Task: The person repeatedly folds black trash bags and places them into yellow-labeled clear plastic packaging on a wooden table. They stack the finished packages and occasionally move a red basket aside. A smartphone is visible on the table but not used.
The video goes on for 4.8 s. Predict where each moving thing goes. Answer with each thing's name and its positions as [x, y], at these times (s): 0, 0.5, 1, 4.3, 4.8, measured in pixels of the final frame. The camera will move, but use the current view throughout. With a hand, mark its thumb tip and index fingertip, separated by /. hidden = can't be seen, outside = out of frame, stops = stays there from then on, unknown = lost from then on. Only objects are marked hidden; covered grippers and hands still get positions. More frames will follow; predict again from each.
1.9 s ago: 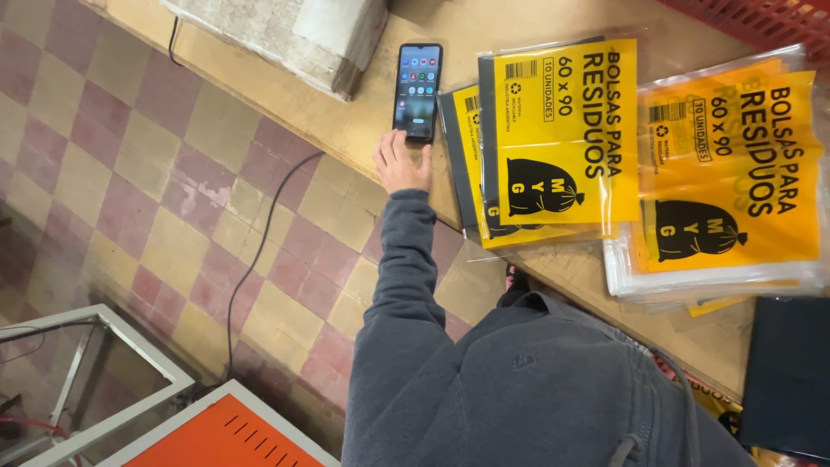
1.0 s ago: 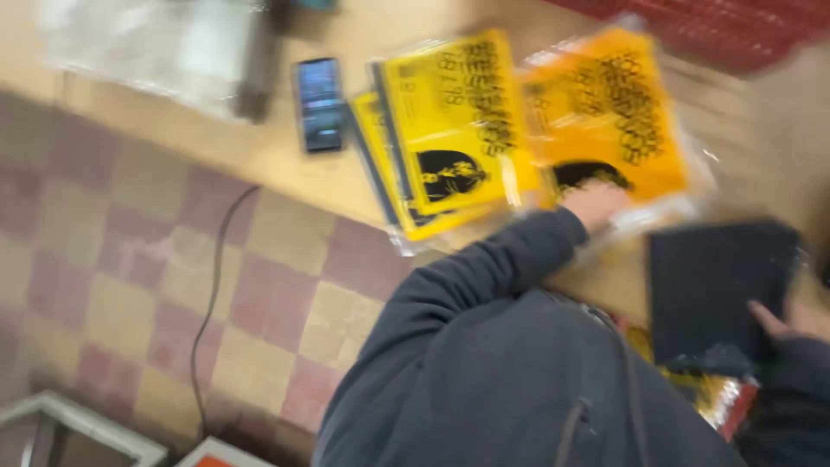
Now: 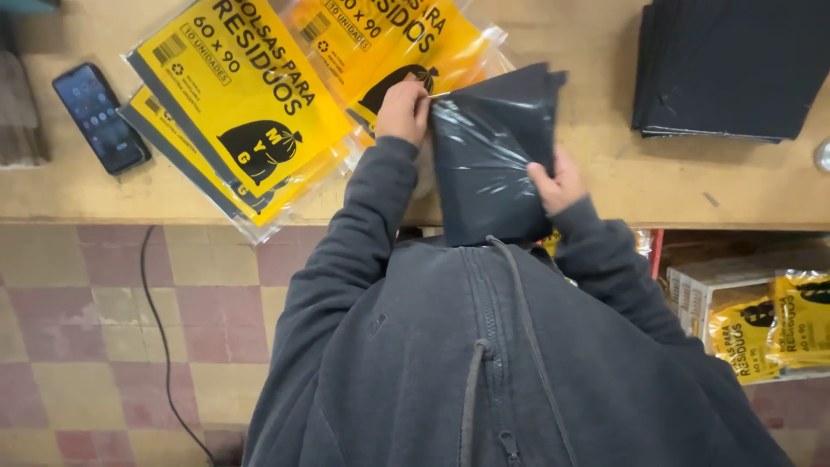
folded black trash bags: [495, 156] [520, 150] [475, 159] [583, 159] [567, 190]
yellow-labeled plastic package: [396, 45] [402, 66] [417, 68] [405, 89] [405, 89]
left hand: [427, 98]/[427, 98] [427, 98]/[430, 99] [450, 118]/[452, 89] [520, 139]/[498, 97] [526, 131]/[522, 147]
right hand: [531, 163]/[534, 137] [548, 162]/[557, 136] [488, 145]/[489, 113] [511, 201]/[522, 170] [565, 162]/[568, 142]

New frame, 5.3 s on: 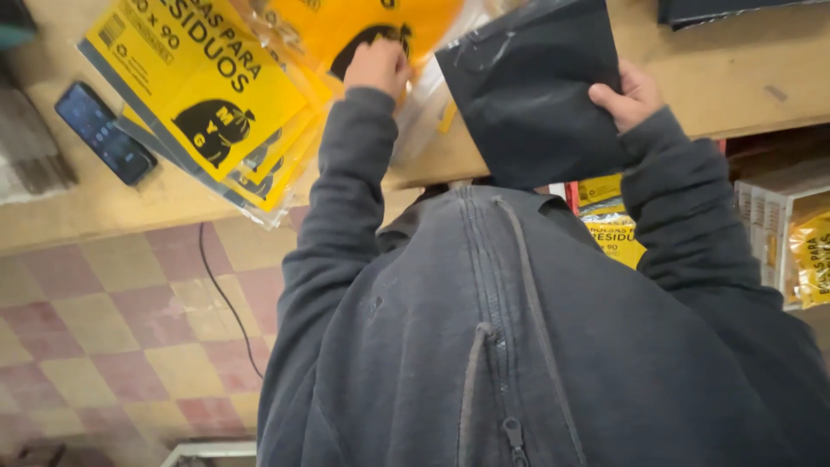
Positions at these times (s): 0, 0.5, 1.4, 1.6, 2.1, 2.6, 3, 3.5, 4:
folded black trash bags: [538, 93] [493, 98] [448, 122] hidden hidden hidden hidden hidden hidden
folded black trash bags: hidden hidden hidden hidden outside outside [553, 74] [549, 106] [533, 79]
yellow-labeled plastic package: [370, 26] [363, 27] [392, 39] [436, 84] [153, 65] [185, 75] [194, 95] stops
yellow-labeled plastic package: hidden hidden hidden hidden [358, 49] [358, 49] [357, 25] [368, 23] [362, 19]
left hand: [410, 61]/[399, 65] [425, 56]/[412, 33] [375, 148]/[377, 133] [410, 196]/[413, 183] [126, 96]/[108, 72] [297, 127]/[259, 105] [427, 79]/[407, 71] [424, 52]/[423, 55] [425, 38]/[420, 47]
right hand: [591, 83]/[588, 53] [526, 90]/[524, 63] [496, 36]/[507, 52] [529, 154]/[534, 164] [644, 28]/outside outside [560, 69]/[590, 6] [600, 107]/[612, 71] [586, 83]/[589, 54]

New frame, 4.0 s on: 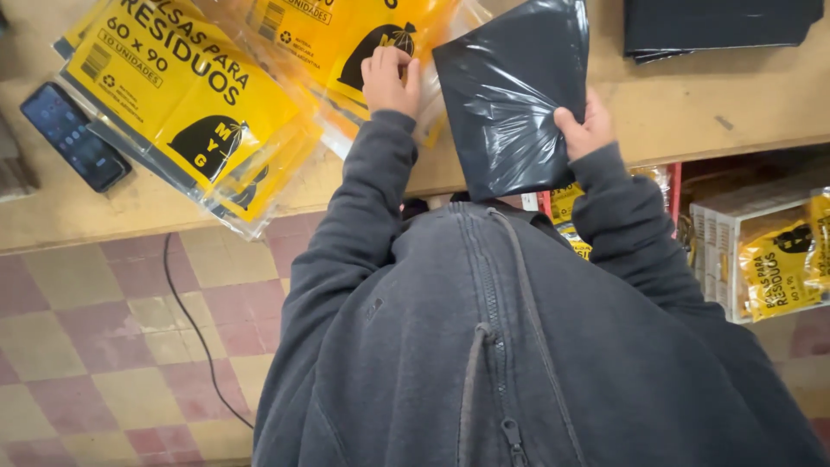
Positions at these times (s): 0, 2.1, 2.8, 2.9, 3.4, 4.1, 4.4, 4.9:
folded black trash bags: [512, 101] [311, 132] hidden hidden hidden hidden hidden hidden
folded black trash bags: hidden hidden [721, 3] [721, 3] [717, 10] [569, 96] [547, 106] [544, 127]
yellow-labeled plastic package: [357, 39] [322, 92] [182, 80] stops
yellow-labeled plastic package: hidden [430, 97] [430, 97] [435, 63] [406, 24] [390, 17] [403, 23] [404, 20]
left hand: [412, 60]/[407, 68] [383, 139]/[417, 127] [350, 113]/[338, 113] [428, 135]/[431, 103] [405, 50]/outside [408, 69]/[402, 82] [427, 59]/[423, 67] [455, 71]/[449, 73]
right hand: [559, 108]/[561, 82] [194, 57]/[236, 86] [633, 59]/[668, 17] [636, 54]/[667, 18] [681, 36]/[685, 26] [555, 117]/[567, 87] [570, 119]/[627, 80] [582, 142]/[619, 139]

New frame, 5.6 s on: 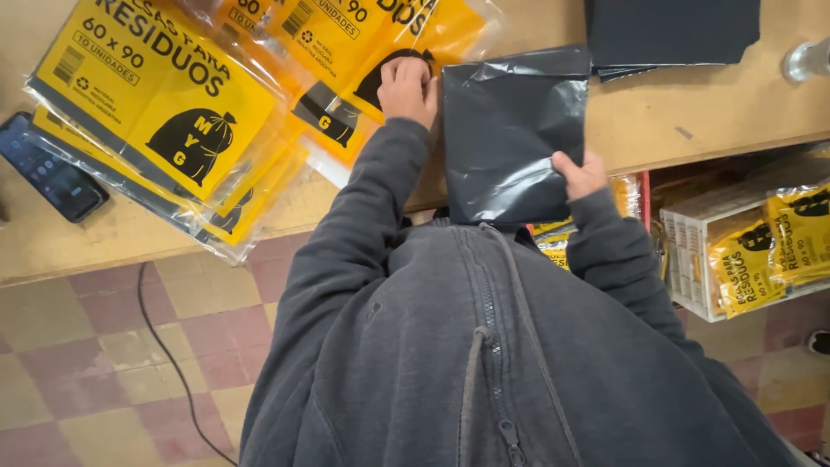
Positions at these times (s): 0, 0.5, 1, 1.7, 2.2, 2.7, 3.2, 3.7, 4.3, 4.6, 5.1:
folded black trash bags: [515, 136] [459, 144] [435, 151] hidden hidden hidden hidden hidden hidden hidden hidden
folded black trash bags: hidden hidden hidden hidden outside outside [665, 4] [526, 97] [507, 126] [543, 130] [514, 116]
yellow-labeled plastic package: [383, 39] [383, 42] [385, 48] [398, 93] [235, 113] [108, 129] stops
yellow-labeled plastic package: hidden hidden hidden [337, 204] [337, 204] [371, 106] [369, 51] [356, 72] [358, 77] [356, 72] [356, 66]
left hand: [430, 79]/[424, 80] [432, 81]/[439, 66] [362, 109]/[361, 96] [384, 150]/[366, 109] unknown
right hand: [556, 155]/[558, 144] [486, 159]/[482, 136] [475, 56]/[480, 58] [464, 92]/[459, 94] [590, 75]/[614, 25] [603, 74]/[614, 45] [628, 59]/[627, 41] [506, 128]/[516, 97] [531, 129]/[551, 87] [580, 135]/[581, 105] [544, 124]/[553, 96]

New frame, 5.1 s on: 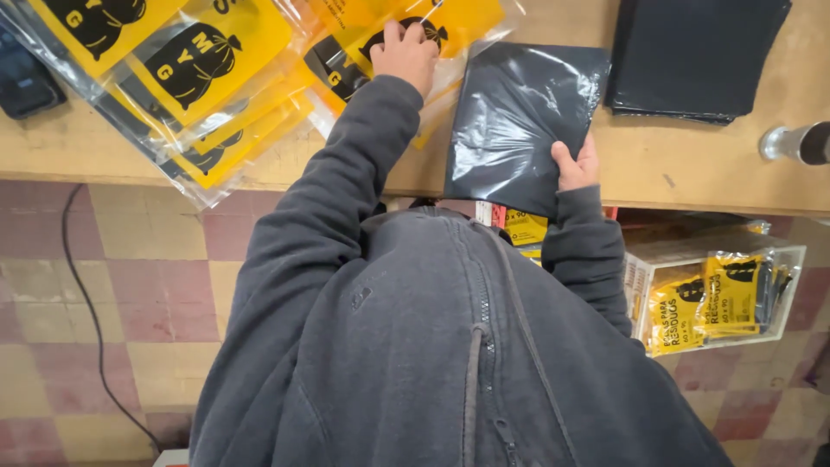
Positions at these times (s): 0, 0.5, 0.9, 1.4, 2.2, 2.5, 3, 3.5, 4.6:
folded black trash bags: [525, 127] [511, 138] [493, 136] [431, 149] hidden hidden hidden hidden hidden
yellow-labeled plastic package: [415, 29] [404, 33] [398, 32] [411, 43] [399, 114] [344, 128] outside outside hidden
stack of filled yellow packages: [175, 84] [175, 84] [175, 84] [175, 84] [175, 84] [175, 84] [175, 84] [169, 22] [205, 55]
left hand: [431, 55]/[432, 51] [432, 54]/[426, 56] [436, 61]/[429, 38] [431, 91]/[440, 71] [391, 203]/[381, 177] [358, 86]/[378, 41] [195, 45]/[178, 22] outside outside
right hand: [556, 142]/[569, 117] [548, 154]/[562, 123] [525, 148]/[539, 117] [458, 121]/[465, 99] [498, 169]/[497, 172] [539, 109]/[528, 88] [465, 77]/[468, 56] [262, 28]/outside outside

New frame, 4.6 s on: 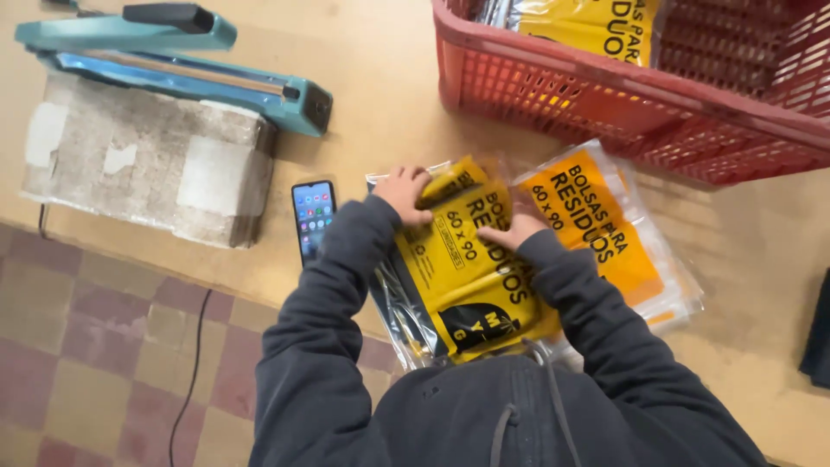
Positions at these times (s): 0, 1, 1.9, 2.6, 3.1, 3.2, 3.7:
stack of filled yellow packages: [460, 266] [435, 298] [423, 324] outside [761, 64] [761, 64] hidden
stack of empty yellow-labeled sleeves: [603, 240] [603, 240] [603, 240] [603, 240] [589, 262] [572, 254] [573, 257]
left hand: [432, 218]/[428, 177] [417, 322]/[404, 314] [391, 351]/[379, 320] outside [543, 210]/[529, 179] [528, 215]/[502, 177] [527, 233]/[504, 196]
right hand: [475, 226]/[507, 189] [453, 288]/[487, 255] [487, 314]/[470, 288] outside [800, 350]/outside [806, 358]/outside [803, 373]/outside

